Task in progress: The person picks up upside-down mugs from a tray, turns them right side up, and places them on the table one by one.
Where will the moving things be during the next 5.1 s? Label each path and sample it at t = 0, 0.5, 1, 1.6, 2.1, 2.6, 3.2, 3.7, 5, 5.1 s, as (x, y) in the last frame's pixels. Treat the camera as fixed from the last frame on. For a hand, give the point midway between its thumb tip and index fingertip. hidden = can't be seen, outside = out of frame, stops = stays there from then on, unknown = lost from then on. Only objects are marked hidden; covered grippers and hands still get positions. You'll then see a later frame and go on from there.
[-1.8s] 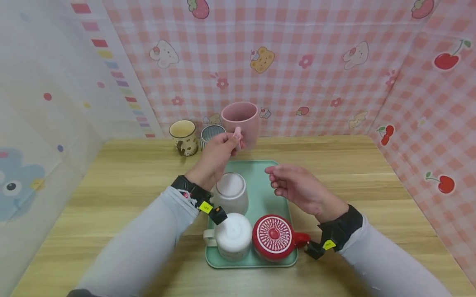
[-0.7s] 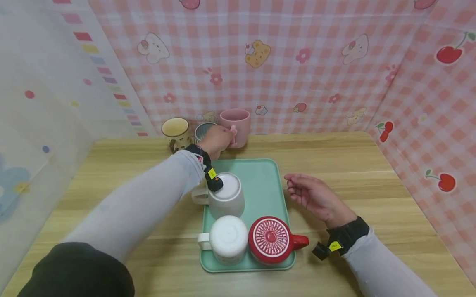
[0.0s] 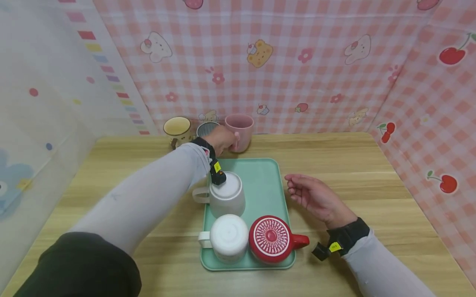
white ribbed mug: (227, 193) (227, 193) (227, 193) (227, 193) (227, 193) (227, 193) (230, 194) (234, 192) (235, 179) (236, 175)
left hand: (236, 142) (238, 147) (234, 150) (223, 140) (212, 162) (211, 183) (211, 194) (218, 195) (214, 184) (214, 180)

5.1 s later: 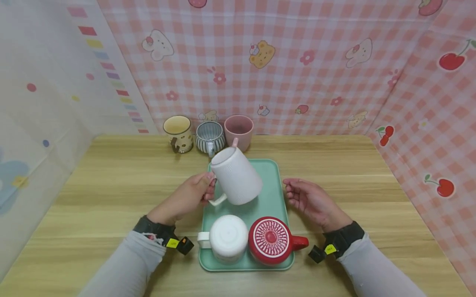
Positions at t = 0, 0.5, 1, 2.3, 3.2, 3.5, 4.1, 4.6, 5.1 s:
white ribbed mug: (237, 176) (240, 153) (247, 140) (246, 136) (246, 130) (242, 130) (238, 131) (253, 123) (274, 121)
left hand: (214, 180) (215, 161) (223, 153) (226, 158) (238, 154) (237, 158) (236, 162) (225, 154) (209, 165)
right hand: (282, 181) (282, 180) (282, 180) (255, 165) (250, 155) (245, 150) (241, 152) (254, 140) (269, 132)

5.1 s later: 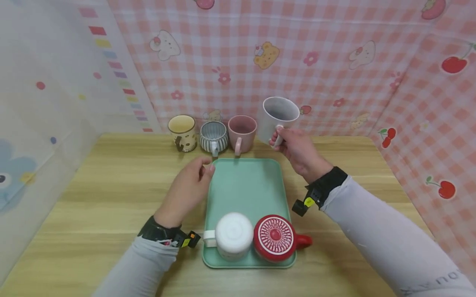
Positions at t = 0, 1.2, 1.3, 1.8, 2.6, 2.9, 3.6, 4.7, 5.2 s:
white ribbed mug: (277, 120) (270, 132) stops
left hand: (213, 164) (208, 175) (209, 175) (211, 176) stops
right hand: (272, 132) (267, 145) (267, 146) (267, 146) (285, 157) (290, 185) (298, 238) stops

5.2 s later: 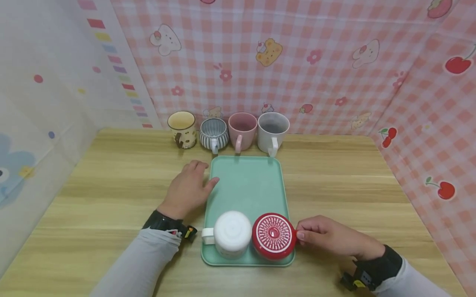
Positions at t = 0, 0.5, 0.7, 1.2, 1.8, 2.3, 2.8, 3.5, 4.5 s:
red mug: (273, 236) (277, 223) (278, 215) (273, 192) (263, 162) (261, 148) (259, 144) (250, 139) (251, 130)
left hand: (213, 171) (213, 172) (213, 172) (213, 172) (213, 172) (212, 171) (212, 171) (235, 172) (244, 156)
right hand: (295, 236) (298, 221) (300, 211) (297, 189) (289, 164) (282, 157) (278, 156) (270, 153) (260, 152)

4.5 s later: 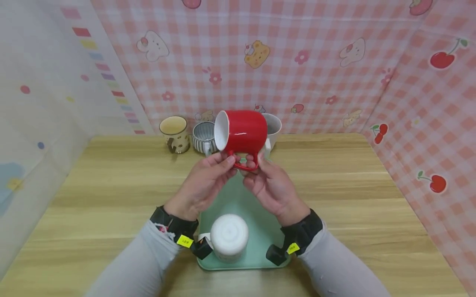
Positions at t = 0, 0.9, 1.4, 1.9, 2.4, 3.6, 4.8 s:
red mug: (242, 132) (251, 136) (263, 130) (286, 121) (300, 126) (291, 138) (289, 140)
left hand: (235, 158) (247, 157) (259, 151) (284, 138) (299, 140) (293, 149) (273, 145)
right hand: (250, 153) (248, 166) (256, 166) (285, 175) (291, 187) (293, 191) (288, 192)

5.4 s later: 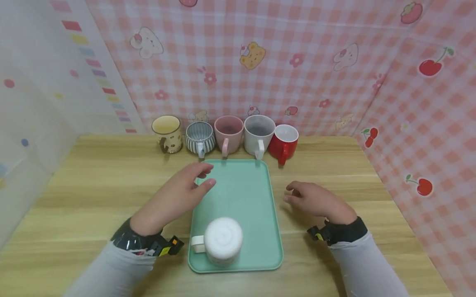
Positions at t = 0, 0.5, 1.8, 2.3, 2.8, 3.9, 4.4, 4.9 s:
white printed steel-lined mug: (223, 241) (223, 241) (226, 238) (228, 237) (230, 231) (244, 170) (247, 157) (247, 156)
left hand: (215, 173) (208, 207) (203, 238) (206, 236) (210, 224) (218, 174) (225, 170) (227, 170)

